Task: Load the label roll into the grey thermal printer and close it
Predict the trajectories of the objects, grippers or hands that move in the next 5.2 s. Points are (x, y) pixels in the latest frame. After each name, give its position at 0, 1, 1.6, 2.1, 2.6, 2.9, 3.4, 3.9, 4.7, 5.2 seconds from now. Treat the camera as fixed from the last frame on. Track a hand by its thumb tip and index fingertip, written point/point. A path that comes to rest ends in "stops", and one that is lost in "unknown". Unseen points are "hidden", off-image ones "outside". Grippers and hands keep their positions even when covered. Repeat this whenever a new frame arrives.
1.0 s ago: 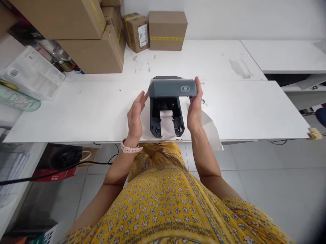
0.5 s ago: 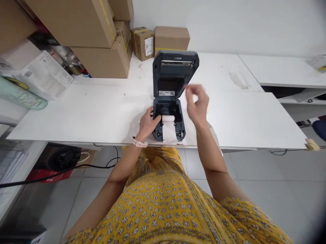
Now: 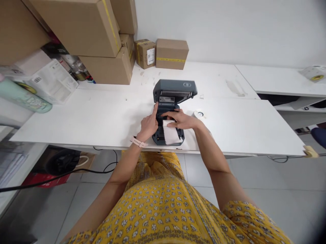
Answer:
grey thermal printer with hinged lid: (170, 112) (168, 104) stops
small white paper roll: (169, 123) (189, 94) (218, 125) (214, 127) stops
large white label roll: (199, 116) (199, 116) (199, 116) (199, 116) (200, 108) (166, 117) stops
left hand: (156, 121)/(156, 105) (155, 119)/(155, 104) (155, 119)/(155, 104) (154, 120)/(154, 104) (154, 120)/(152, 106) (154, 121)/(152, 107) (154, 120)/(152, 108) (154, 120)/(153, 108) (155, 120)/(155, 111) (168, 133)/(171, 127)
right hand: (167, 125)/(161, 117) (194, 98)/(185, 84) (218, 128)/(218, 117) (205, 121)/(202, 108) (193, 112)/(190, 100) (165, 125)/(162, 111) (163, 126)/(160, 114) (165, 146)/(159, 137) (167, 148)/(161, 140) (172, 149)/(165, 142)

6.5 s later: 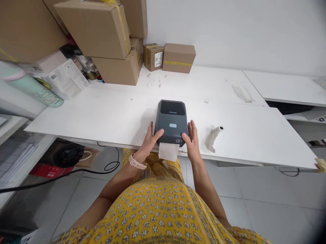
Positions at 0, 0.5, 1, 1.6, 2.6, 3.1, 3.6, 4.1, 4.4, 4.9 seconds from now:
grey thermal printer with hinged lid: (171, 123) (171, 123) (171, 123) (171, 123) (173, 121) (172, 105) stops
large white label roll: (171, 119) (171, 119) (171, 119) (171, 119) (171, 119) (171, 119) (171, 119) (170, 118) (178, 113) (201, 117)
left hand: (162, 129)/(154, 120) (164, 132)/(159, 121) (165, 153)/(164, 153) (169, 156)/(168, 156) (151, 124)/(157, 115) (158, 118)/(157, 111) (159, 122)/(158, 113) stops
right hand: (182, 133)/(191, 120) (180, 136)/(188, 123) (181, 138)/(188, 123) (172, 136)/(170, 131) (197, 130)/(191, 115) (195, 65)/(200, 51) (175, 90)/(173, 71) (171, 124)/(163, 111) (181, 122)/(169, 103) (199, 122)/(198, 110)

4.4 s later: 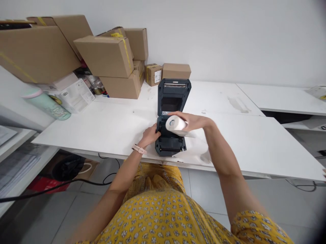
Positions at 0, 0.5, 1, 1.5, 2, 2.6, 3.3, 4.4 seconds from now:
small white paper roll: (217, 140) (217, 139) (218, 139) (254, 145) (184, 135) (168, 134) stops
large white label roll: (176, 125) (199, 127) (195, 128) stops
left hand: (158, 133)/(159, 125) (158, 132)/(159, 124) (158, 132)/(159, 124) (158, 132)/(159, 124) (158, 132)/(160, 124) (160, 131)/(158, 124) (160, 131)/(161, 124) (168, 142)/(173, 140)
right hand: (179, 133)/(167, 115) (197, 132)/(196, 121) (219, 141)/(216, 131) (247, 147)/(248, 140) (176, 139)/(171, 129) (166, 134)/(162, 131) (165, 141)/(160, 126) (169, 148)/(159, 127)

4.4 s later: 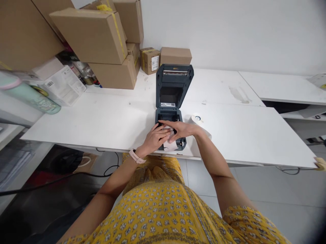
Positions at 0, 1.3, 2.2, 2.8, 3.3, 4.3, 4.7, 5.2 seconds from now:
grey thermal printer with hinged lid: (170, 108) (170, 108) (170, 108) (170, 108) (170, 108) (171, 123) (170, 128) (171, 128)
left hand: (168, 136)/(173, 134) (170, 138)/(174, 136) (171, 143)/(175, 139) (172, 151)/(175, 143) (172, 151)/(175, 144) (148, 123)/(146, 110) (165, 134)/(160, 122) (164, 137)/(159, 125)
right hand: (169, 142)/(158, 120) (169, 122)/(163, 115) (169, 127)/(161, 121) (169, 128)/(161, 122) (169, 129)/(162, 123) (198, 116)/(183, 109) (181, 135)/(185, 123) (181, 136)/(188, 124)

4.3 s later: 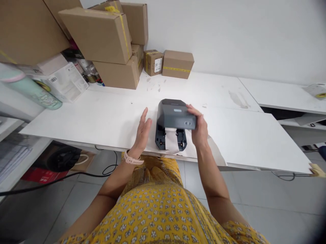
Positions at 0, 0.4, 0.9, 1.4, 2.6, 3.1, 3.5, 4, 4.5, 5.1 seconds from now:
grey thermal printer with hinged lid: (173, 123) (171, 128) (172, 128) (171, 128) (172, 128) (173, 120) (172, 110) stops
small white paper roll: (171, 129) (171, 129) (171, 129) (171, 129) (171, 129) (171, 129) (171, 129) (171, 128) (240, 126) (221, 132)
left hand: (151, 122)/(149, 110) (166, 134)/(161, 122) (165, 137)/(160, 125) (175, 152)/(180, 157) (177, 151)/(175, 158) (156, 141)/(160, 152) (160, 122)/(159, 114) (162, 125)/(159, 113) (159, 125)/(158, 109) (159, 125)/(159, 109)
right hand: (199, 117)/(186, 110) (182, 136)/(186, 124) (182, 136)/(188, 125) (182, 136)/(187, 125) (180, 139)/(178, 130) (196, 108)/(203, 89) (189, 79)/(203, 60) (168, 126)/(164, 127) (234, 131)/(225, 121) (219, 134)/(217, 125)

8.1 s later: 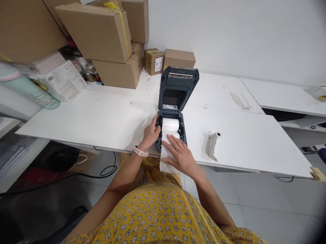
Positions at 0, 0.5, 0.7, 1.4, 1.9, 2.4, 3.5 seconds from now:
grey thermal printer with hinged lid: (173, 110) (173, 110) (173, 110) (173, 110) (172, 115) (172, 128) (171, 129)
left hand: (159, 126)/(157, 114) (160, 125)/(157, 116) (161, 125)/(158, 116) (167, 139)/(156, 124) (167, 146)/(155, 129) (160, 139)/(151, 129) (167, 161)/(164, 157)
right hand: (163, 159)/(162, 141) (163, 161)/(161, 141) (163, 161)/(161, 141) (190, 127)/(185, 117) (205, 88)/(192, 82) (185, 143)/(189, 130) (185, 143)/(191, 131)

